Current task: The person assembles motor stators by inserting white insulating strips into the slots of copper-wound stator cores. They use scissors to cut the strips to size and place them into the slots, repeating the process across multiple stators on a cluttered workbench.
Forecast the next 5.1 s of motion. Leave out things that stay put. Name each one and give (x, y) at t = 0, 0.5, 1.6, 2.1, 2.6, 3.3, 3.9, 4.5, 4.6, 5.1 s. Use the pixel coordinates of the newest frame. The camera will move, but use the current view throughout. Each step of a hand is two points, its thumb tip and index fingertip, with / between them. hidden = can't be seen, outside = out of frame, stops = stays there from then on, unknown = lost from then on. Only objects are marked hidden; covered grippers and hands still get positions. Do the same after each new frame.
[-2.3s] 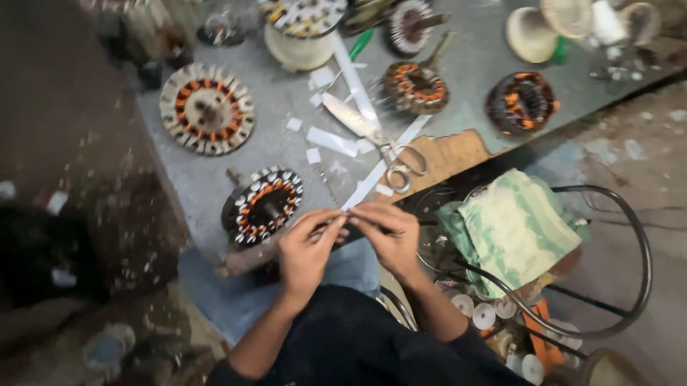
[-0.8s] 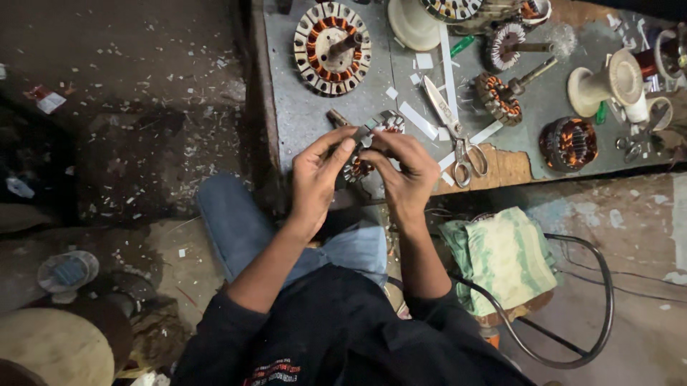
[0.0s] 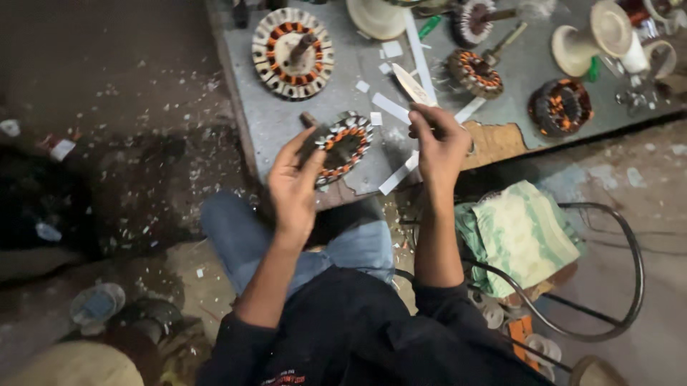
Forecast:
small white insulation piece: (376, 118) hidden (330, 209) (324, 159) (331, 149) (336, 147) (333, 151) (338, 146) (337, 147) hidden
left hand: (321, 153)/(312, 128) (326, 140)/(317, 125) (330, 213)/(326, 208) (300, 161)/(302, 151) (320, 154)/(325, 143) (320, 147)/(325, 137) (320, 151)/(326, 138) stops
right hand: (404, 118)/(407, 108) (389, 132)/(388, 117) (343, 222)/(339, 206) (335, 167)/(337, 154) (338, 154)/(342, 143) (342, 155)/(348, 145) (340, 157)/(346, 146) (339, 162)/(344, 148) (339, 162)/(344, 147) (337, 165)/(339, 150)

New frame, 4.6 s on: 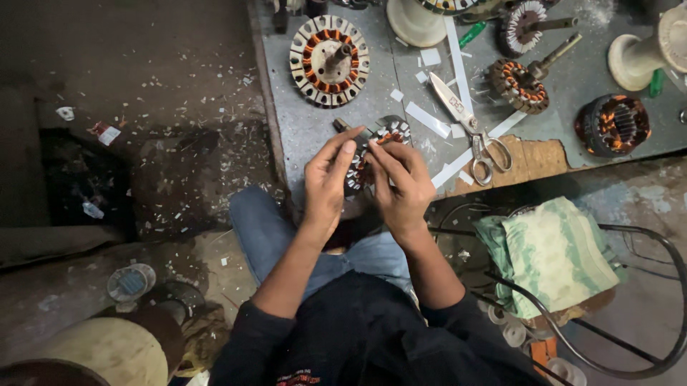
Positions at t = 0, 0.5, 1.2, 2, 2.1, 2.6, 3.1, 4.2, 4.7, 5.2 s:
dark copper-wound stator with white slot inserts: (372, 153) (370, 152) (364, 179) (537, 124) (599, 87) (561, 49) (559, 67) stops
brown copper-wound stator with shaft: (518, 86) (518, 86) (518, 86) (518, 86) (518, 86) (518, 86) (518, 86) (386, 179) (360, 170) (371, 196)
left hand: (350, 146)/(360, 132) (346, 145)/(357, 134) (377, 189)/(378, 157) (360, 187)/(350, 165) (363, 183)/(357, 164) (366, 173)/(364, 157) (363, 173)/(365, 159) (392, 194)/(388, 154) (365, 174)/(356, 149) (362, 198)/(373, 182)
right hand: (370, 157)/(377, 142) (368, 160)/(371, 145) (427, 149)/(433, 122) (600, 117)/(604, 105) (666, 73)/(672, 67) (595, 27)/(608, 21) (574, 33)/(591, 25) (400, 117)/(378, 131) (374, 183)/(383, 147) (387, 195)/(391, 184)

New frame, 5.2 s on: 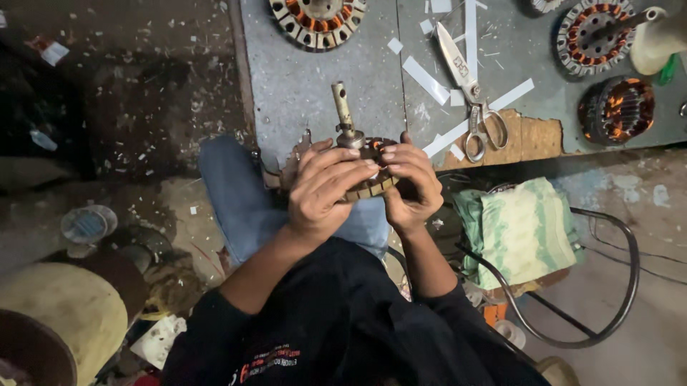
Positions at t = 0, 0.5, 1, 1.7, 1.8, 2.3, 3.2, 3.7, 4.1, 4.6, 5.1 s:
brown copper-wound stator with shaft: (367, 177) (369, 175) (341, 122) (335, 110) stops
large steel scissors: (472, 92) (472, 92) (468, 97) (474, 87) (476, 90) (523, 122) (517, 88) stops
long white insulating strip: (477, 119) (477, 119) (477, 119) (477, 119) (475, 127) (458, 149) (502, 216) (497, 188) (361, 215) (285, 151) (362, 173)
left hand: (358, 180)/(371, 165) (369, 183)/(375, 161) (346, 122)/(328, 94) (407, 185)/(401, 158) (406, 180)/(405, 155) (390, 188)/(396, 170) (371, 230)/(378, 219) (336, 224)/(348, 217) (328, 222)/(318, 209) (326, 195)/(322, 175) (340, 161)/(339, 142)
right hand: (385, 177)/(391, 165) (374, 184)/(392, 160) (480, 144)/(492, 126) (482, 137)/(494, 101) (486, 140)/(500, 102) (485, 167)/(522, 140) (408, 235)/(415, 225) (444, 195)/(459, 194) (375, 214)/(388, 200) (385, 206)/(398, 176) (375, 192)/(378, 171)

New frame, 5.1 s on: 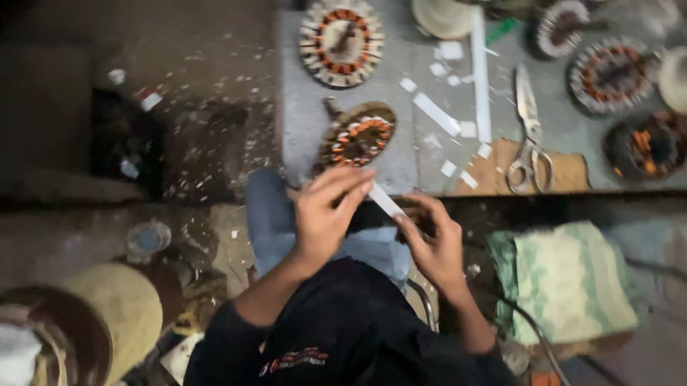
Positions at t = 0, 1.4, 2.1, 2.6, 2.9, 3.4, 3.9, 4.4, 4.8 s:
large steel scissors: (531, 131) (536, 130) (518, 233) (393, 261) (389, 261) (386, 258) (441, 149) (459, 143) (459, 143)
long white insulating strip: (384, 200) (399, 201) (479, 162) (451, 181) (438, 185) (462, 165) stops
small white insulation piece: hidden hidden hidden hidden hidden (360, 204) (384, 219) (390, 207) (378, 214)
left hand: (364, 186)/(364, 169) (240, 194)/(233, 182) (362, 200)/(362, 188) (368, 205)/(364, 188) (363, 205)/(360, 188) (364, 207)/(361, 191) (373, 214)/(378, 209) (379, 209)/(384, 205) (375, 212)/(374, 205)
right hand: (397, 220)/(400, 201) (521, 173)/(546, 141) (466, 272)/(482, 245) (386, 305)/(389, 262) (380, 298)/(385, 259) (379, 302)/(381, 270) (439, 194)/(460, 157) (390, 218)/(396, 203) (388, 228)/(388, 208)

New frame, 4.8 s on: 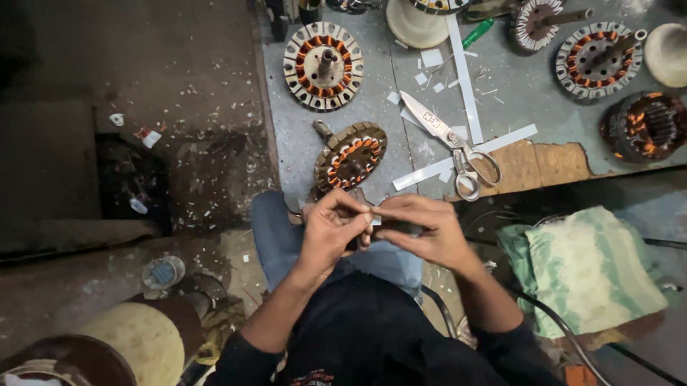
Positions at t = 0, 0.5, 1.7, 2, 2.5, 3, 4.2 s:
brown copper-wound stator with shaft: (350, 158) (349, 154) (355, 157) (345, 155) (344, 156) (346, 158) (334, 155)
small white insulation piece: (375, 219) (357, 146) hidden hidden (345, 140) hidden (326, 146)
left hand: (371, 217)/(369, 210) (331, 152)/(334, 135) (331, 156)/(325, 131) (321, 146)/(321, 124) (337, 144)/(331, 131) (345, 153)/(337, 137) (333, 158)/(321, 136)
right hand: (386, 231)/(383, 211) (362, 156)/(368, 143) (346, 157)/(350, 91) (338, 151)/(340, 88) (351, 139)/(354, 93) (355, 146)/(366, 116) (341, 138)/(346, 112)

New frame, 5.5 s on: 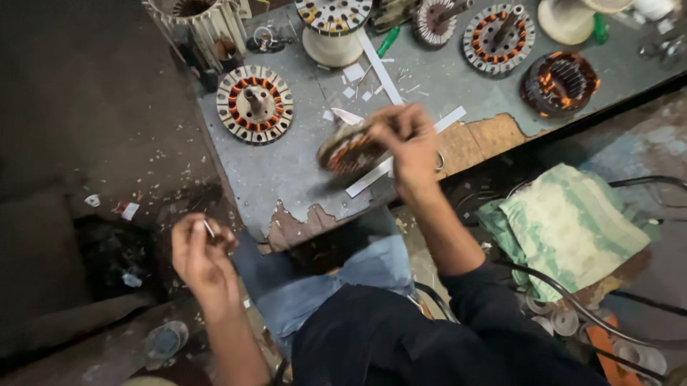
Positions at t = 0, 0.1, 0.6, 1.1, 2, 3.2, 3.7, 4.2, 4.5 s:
brown copper-wound stator with shaft: (352, 149) (386, 102) (366, 77) (363, 122) stops
large steel scissors: (349, 117) (349, 117) (349, 117) (370, 151) (393, 181) (408, 180) (394, 191) (396, 206) (373, 259)
long white insulating strip: (384, 168) (384, 168) (384, 168) (384, 168) (384, 168) (367, 163) (332, 175) (340, 176) (345, 165)
small white insulation piece: (208, 228) (224, 234) (301, 217) (309, 222) (313, 224) (341, 228) (341, 242) (326, 233) (312, 221)
left hand: (199, 224)/(199, 216) (219, 228)/(219, 219) (299, 221)/(297, 210) (297, 228)/(306, 215) (303, 231)/(308, 219) (332, 234)/(337, 221) (332, 246)/(334, 236) (328, 242)/(318, 219) (311, 226)/(303, 211)
right hand: (371, 131)/(401, 135) (392, 95)/(419, 105) (366, 107)/(372, 99) (406, 184)/(397, 156) (391, 203)/(395, 176) (355, 215)/(387, 198) (347, 228)/(379, 205) (342, 230)/(377, 206) (360, 284)/(371, 237)

